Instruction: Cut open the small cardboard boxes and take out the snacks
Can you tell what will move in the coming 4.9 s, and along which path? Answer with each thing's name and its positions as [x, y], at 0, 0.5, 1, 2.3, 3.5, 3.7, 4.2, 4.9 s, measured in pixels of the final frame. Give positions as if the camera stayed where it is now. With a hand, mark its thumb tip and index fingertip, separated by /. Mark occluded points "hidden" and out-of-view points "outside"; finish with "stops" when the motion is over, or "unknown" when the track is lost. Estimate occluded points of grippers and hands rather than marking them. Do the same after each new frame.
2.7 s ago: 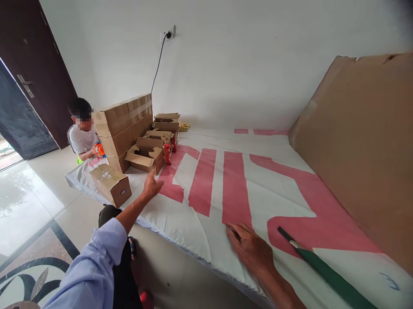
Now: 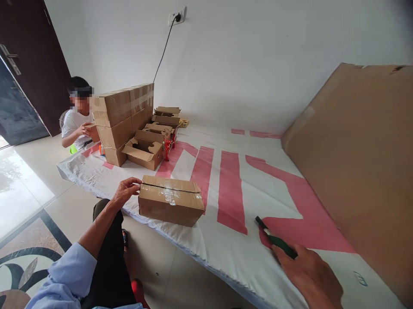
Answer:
small taped cardboard box: [170, 200] [177, 202] [184, 205] [185, 204] [184, 210] stops
green-handled knife: [276, 240] [274, 241] [273, 240] hidden [213, 200] [203, 197] [197, 192] [204, 191]
left hand: [143, 186]/[141, 184] [148, 189]/[149, 185] [149, 181]/[153, 183] [155, 185]/[156, 183] [157, 193]/[166, 192] [155, 196]/[165, 192] stops

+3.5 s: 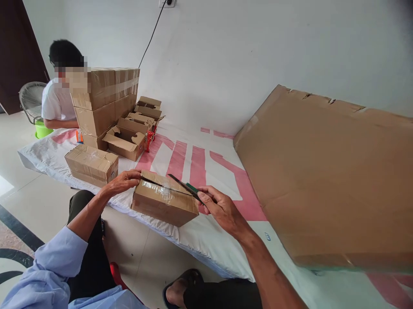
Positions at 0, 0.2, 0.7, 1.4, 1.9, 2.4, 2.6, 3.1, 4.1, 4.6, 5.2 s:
green-handled knife: [190, 189] [182, 186] [175, 181] [181, 181] [186, 184] [200, 189] [209, 183] [207, 186] [223, 213] [230, 225] [230, 225]
left hand: [141, 184]/[149, 182] [138, 187]/[148, 183] [138, 186]/[148, 182] [138, 187]/[149, 181] [138, 188]/[150, 183] [140, 188]/[152, 181] [145, 189]/[153, 180] [143, 189]/[150, 174] [143, 203]/[153, 174] [158, 192]/[153, 179] [134, 181]/[140, 166]
right hand: [198, 191]/[195, 196] [189, 188]/[189, 196] [184, 181]/[188, 192] [187, 180]/[194, 189] [191, 183]/[191, 191] [206, 189]/[207, 198] [215, 184]/[211, 191] [214, 185]/[217, 195] [182, 211]/[186, 179] [177, 195]/[179, 176] [205, 198]/[194, 192]

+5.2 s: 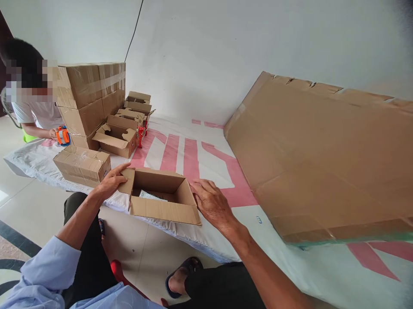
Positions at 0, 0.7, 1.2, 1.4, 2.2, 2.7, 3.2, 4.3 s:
small taped cardboard box: [161, 196] [165, 198] [161, 197] [158, 197] [156, 203] stops
green drink carton: [152, 197] [145, 195] [152, 183] [161, 183] [157, 165] [156, 165] stops
left hand: [127, 180]/[133, 165] [133, 192]/[144, 174] [128, 191]/[136, 173] [130, 188]/[139, 175] [154, 178]/[147, 165] [152, 186]/[150, 174] [156, 186]/[154, 165] [155, 186]/[153, 165]
right hand: [198, 191]/[187, 186] [142, 197]/[143, 195] [151, 192]/[153, 187] [162, 180]/[160, 173] [187, 153]/[159, 167] [160, 163]/[151, 166] [161, 163]/[152, 169] [160, 163]/[151, 170]

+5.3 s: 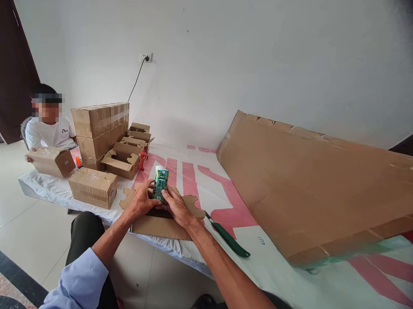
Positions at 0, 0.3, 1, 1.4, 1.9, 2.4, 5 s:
open cardboard box with notched flaps: [121, 161] [121, 161] [121, 161] [121, 161] [121, 161] [127, 156] [136, 144]
small taped cardboard box: [161, 219] [161, 219] [161, 219] [161, 219] [168, 212] [173, 207] [168, 213]
small taped cardboard box: [93, 187] [93, 187] [113, 195] [109, 197] [115, 195] stops
green drink carton: [161, 184] [164, 184] [188, 187] [188, 186] [193, 186] [215, 184] [215, 200]
left hand: [158, 203]/[157, 182] [164, 204]/[162, 183] [138, 185]/[135, 187] [131, 186]/[127, 192] [172, 232]/[167, 222] [123, 177]/[136, 163] [171, 182]/[166, 181]
right hand: [160, 189]/[156, 181] [162, 192]/[160, 186] [184, 195]/[182, 192] [185, 194]/[182, 192] [190, 192]/[186, 190] [209, 194]/[210, 185] [211, 208]/[208, 206]

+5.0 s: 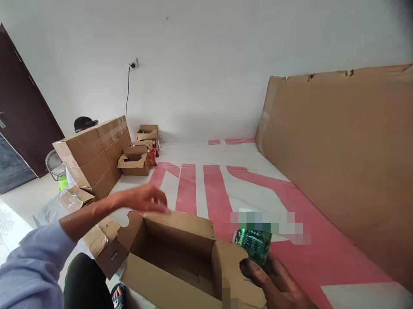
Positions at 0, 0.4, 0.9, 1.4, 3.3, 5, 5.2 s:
small taped cardboard box: [177, 260] [177, 230] [137, 198] [130, 193] [138, 167] [131, 176] [131, 176]
small taped cardboard box: [105, 246] [105, 246] [105, 246] [105, 246] [105, 246] [151, 268] [150, 266]
green-handled knife: outside outside outside outside outside [297, 291] [259, 265]
green drink carton: [253, 240] [252, 235] [170, 197] hidden hidden hidden hidden
left hand: [168, 216]/[165, 212] [159, 249]/[163, 248] [121, 211]/[124, 212] [122, 204]/[126, 202] [141, 178]/[138, 165] [118, 240]/[124, 237] [124, 240]/[128, 239]
right hand: [245, 257]/[243, 249] [249, 249]/[247, 240] [173, 205]/[170, 201] [155, 190]/[152, 186] [199, 266]/[193, 257] [297, 296]/[303, 295] [264, 274]/[266, 275]

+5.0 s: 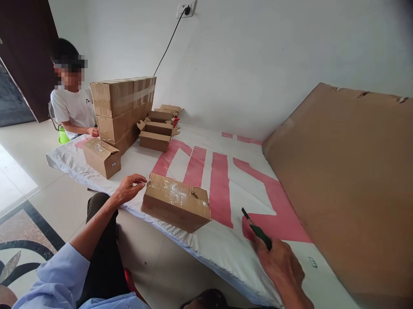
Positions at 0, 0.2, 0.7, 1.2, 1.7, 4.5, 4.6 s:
green-handled knife: [258, 232] [250, 214] [184, 185] [180, 184] [179, 181] [244, 228] [243, 227]
left hand: [143, 183]/[147, 183] [148, 184]/[150, 184] [150, 185]/[153, 184] [150, 188]/[153, 183] [150, 187]/[156, 187] [154, 198]/[160, 176] [154, 200]/[159, 171]
right hand: [257, 234]/[257, 235] [251, 218]/[246, 221] [188, 186]/[188, 194] [185, 185]/[188, 195] [184, 182]/[185, 191] [245, 235]/[243, 228] [244, 233]/[244, 227]

